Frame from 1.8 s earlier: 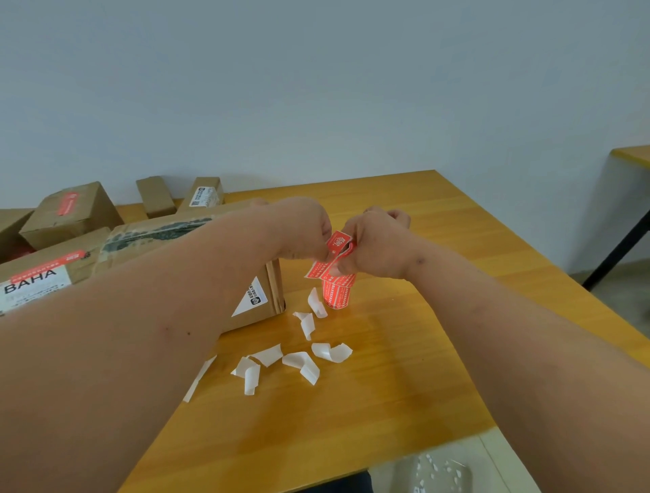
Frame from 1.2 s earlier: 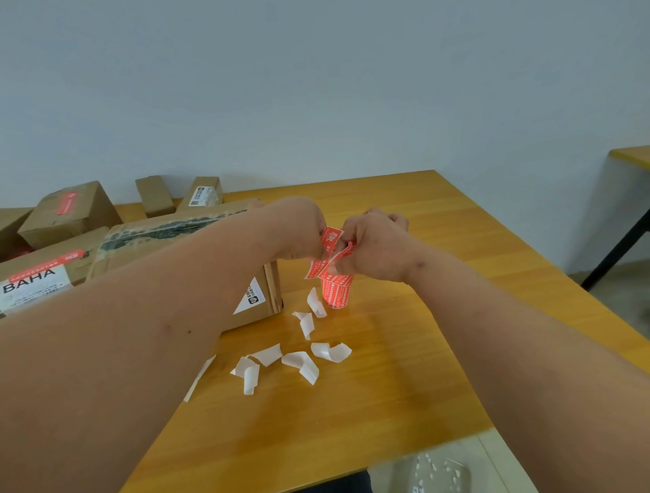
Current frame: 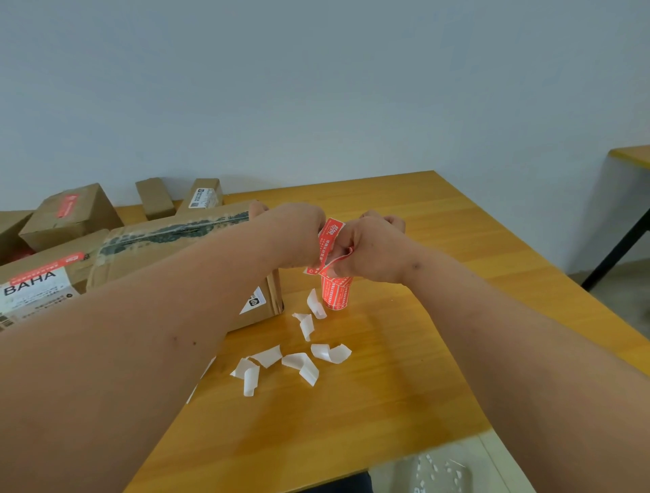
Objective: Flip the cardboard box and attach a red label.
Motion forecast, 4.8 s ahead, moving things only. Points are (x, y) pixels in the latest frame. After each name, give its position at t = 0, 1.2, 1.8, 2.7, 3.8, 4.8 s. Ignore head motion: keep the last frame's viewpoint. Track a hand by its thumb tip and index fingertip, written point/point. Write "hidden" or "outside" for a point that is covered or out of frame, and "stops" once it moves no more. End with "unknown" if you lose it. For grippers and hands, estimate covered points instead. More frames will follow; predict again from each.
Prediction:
red label sticker: (326, 245) (308, 234) (250, 201) (196, 205) (178, 218) (242, 207)
left hand: (316, 257)/(317, 235) (312, 253)/(305, 236) (224, 245)/(230, 234) (167, 220)/(172, 227) (168, 216)/(169, 229) (222, 317)/(194, 331)
right hand: (330, 270)/(340, 272) (301, 203)/(319, 226) (268, 170)/(271, 179) (209, 174)/(229, 158) (183, 210)/(187, 222) (278, 196)/(278, 210)

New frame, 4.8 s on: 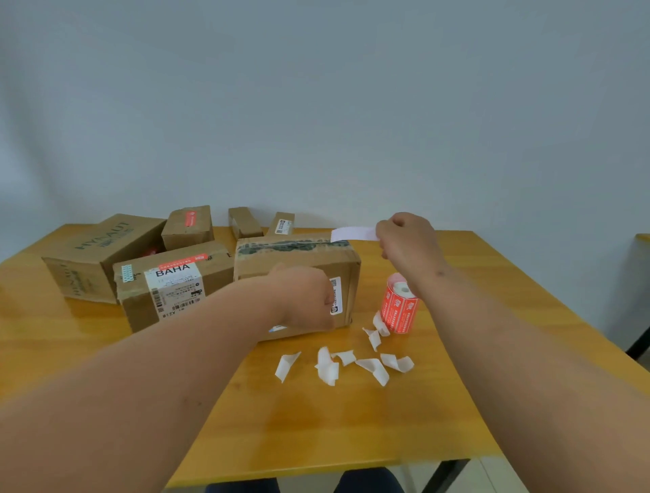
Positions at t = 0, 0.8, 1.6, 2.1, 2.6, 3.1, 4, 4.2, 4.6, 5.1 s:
red label sticker: (354, 234) (333, 230) (307, 222) (297, 235) (303, 242) (301, 248) (300, 251) stops
white backing paper strip: (325, 363) (297, 371) stops
left hand: (331, 312)/(317, 317) (334, 226)/(333, 233) (297, 221)/(302, 219) (277, 234)/(281, 234) (275, 232)/(279, 236) (273, 242)/(274, 247) (281, 249)/(268, 247) (279, 240)/(268, 248) (271, 245)/(265, 246) (276, 246)/(268, 239)
right hand: (382, 229)/(382, 239) (326, 236)/(322, 246) (316, 216)/(313, 218) (311, 224)/(315, 224) (309, 235)/(309, 236) (309, 240)/(311, 232) (320, 240)/(323, 227) (328, 233)/(326, 229) (326, 240)/(321, 233) (303, 245)/(316, 234)

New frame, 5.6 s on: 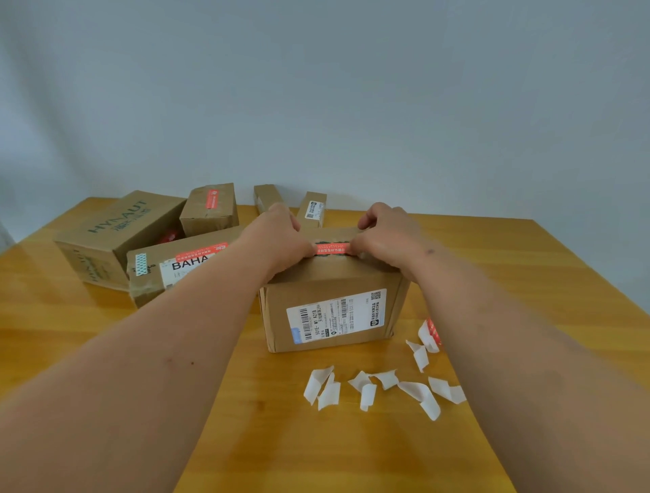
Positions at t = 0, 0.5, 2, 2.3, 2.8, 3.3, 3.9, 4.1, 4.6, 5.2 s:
large cardboard box with dark patterned tape: (334, 294) (334, 294) (334, 294) (338, 292) (365, 245) (394, 208) stops
small narrow cardboard box with white shipping label: (312, 208) (312, 208) (312, 208) (312, 208) (313, 211) (313, 213) (322, 227) (330, 244) (336, 313) (343, 317)
red label sticker: (333, 248) (335, 247) (336, 247) (335, 245) (377, 193) (397, 173) stops
left hand: (316, 245)/(300, 228) (309, 235)/(297, 229) (294, 235)/(292, 221) (298, 235)/(302, 223) (296, 181)/(299, 167) (314, 213)/(305, 194) (322, 234)/(307, 225) (318, 238)/(311, 237) (306, 295)/(312, 300) (339, 295)/(309, 300)
right hand: (346, 244)/(357, 225) (361, 232)/(363, 226) (370, 237)/(355, 231) (346, 295)/(336, 231) (364, 228)/(381, 189) (371, 187)/(385, 179) (388, 183)/(382, 177) (380, 187)/(371, 181) (360, 324)/(345, 275) (353, 286)/(360, 291)

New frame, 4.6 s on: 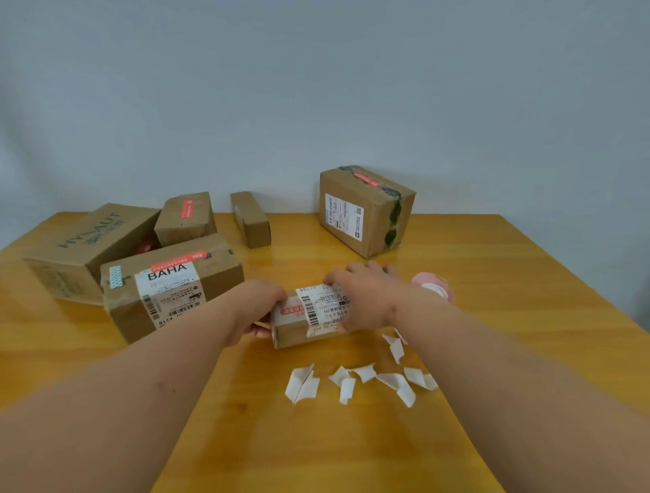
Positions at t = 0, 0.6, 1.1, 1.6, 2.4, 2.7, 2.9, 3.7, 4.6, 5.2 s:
small narrow cardboard box with white shipping label: (315, 314) (322, 317) (321, 316) (335, 328) stops
roll of red labels: (433, 291) (433, 291) (433, 291) (433, 291) (423, 306) (428, 306) (432, 308) (433, 316) stops
left hand: (284, 297)/(290, 303) (316, 296)/(288, 302) (292, 273)/(277, 290) (338, 268)/(323, 256) (385, 265)/(393, 256) (409, 286)/(404, 243) (411, 289)/(412, 251) (416, 284)/(412, 293) (413, 291)/(410, 294) (415, 292)/(413, 295)
right hand: (337, 323)/(321, 277) (329, 287)/(337, 291) (330, 300)/(333, 289) (414, 244)/(394, 247) (417, 266)/(411, 268) (397, 278)/(392, 269) (403, 282)/(401, 258) (414, 291)/(423, 295) (415, 297)/(417, 285) (413, 301)/(424, 299)

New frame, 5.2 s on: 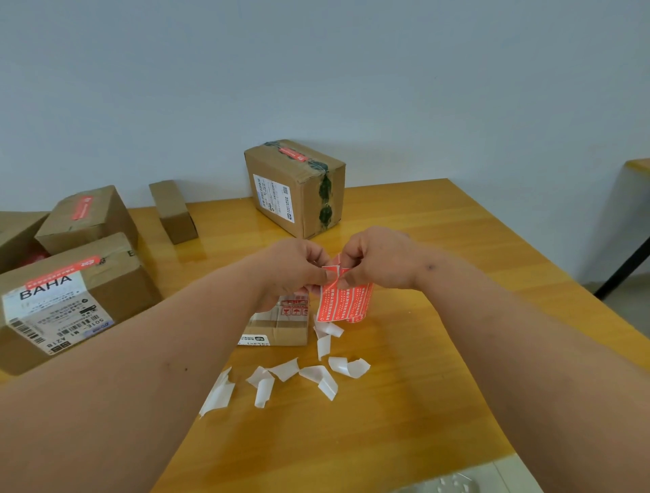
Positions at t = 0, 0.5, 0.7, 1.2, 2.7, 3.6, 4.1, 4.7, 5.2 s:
red label sticker: (328, 293) (326, 289) (324, 289) (325, 286) (323, 275) (308, 259) (295, 270) (260, 286) (248, 292)
left hand: (335, 275)/(332, 278) (333, 286)/(332, 279) (335, 279)/(333, 281) (331, 277)/(330, 279) (328, 287)/(331, 274) (314, 268)/(311, 254) (301, 277)/(304, 265) (263, 285)/(271, 287) (252, 268)/(254, 270)
right hand: (334, 285)/(344, 282) (334, 287)/(337, 278) (335, 287)/(339, 276) (336, 289)/(342, 277) (338, 290)/(341, 282) (317, 272)/(327, 257) (314, 244)/(317, 253) (276, 256)/(273, 267) (255, 263)/(254, 273)

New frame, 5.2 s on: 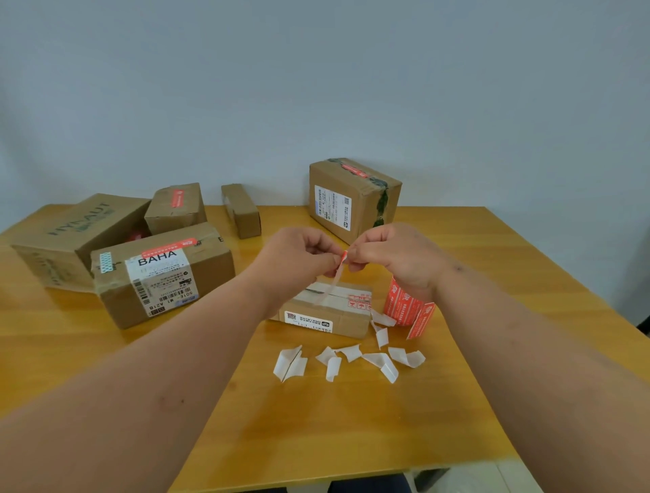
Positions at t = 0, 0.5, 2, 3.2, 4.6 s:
red label sticker: (336, 276) (330, 290) (315, 243) (321, 286) (320, 293)
left hand: (342, 257)/(345, 259) (332, 265)/(332, 269) (293, 241)/(296, 225) (298, 280)/(301, 276) (315, 290)/(293, 274)
right hand: (344, 253)/(341, 262) (336, 264)/(336, 273) (327, 238)/(323, 243) (342, 285)/(340, 277) (318, 283)/(346, 269)

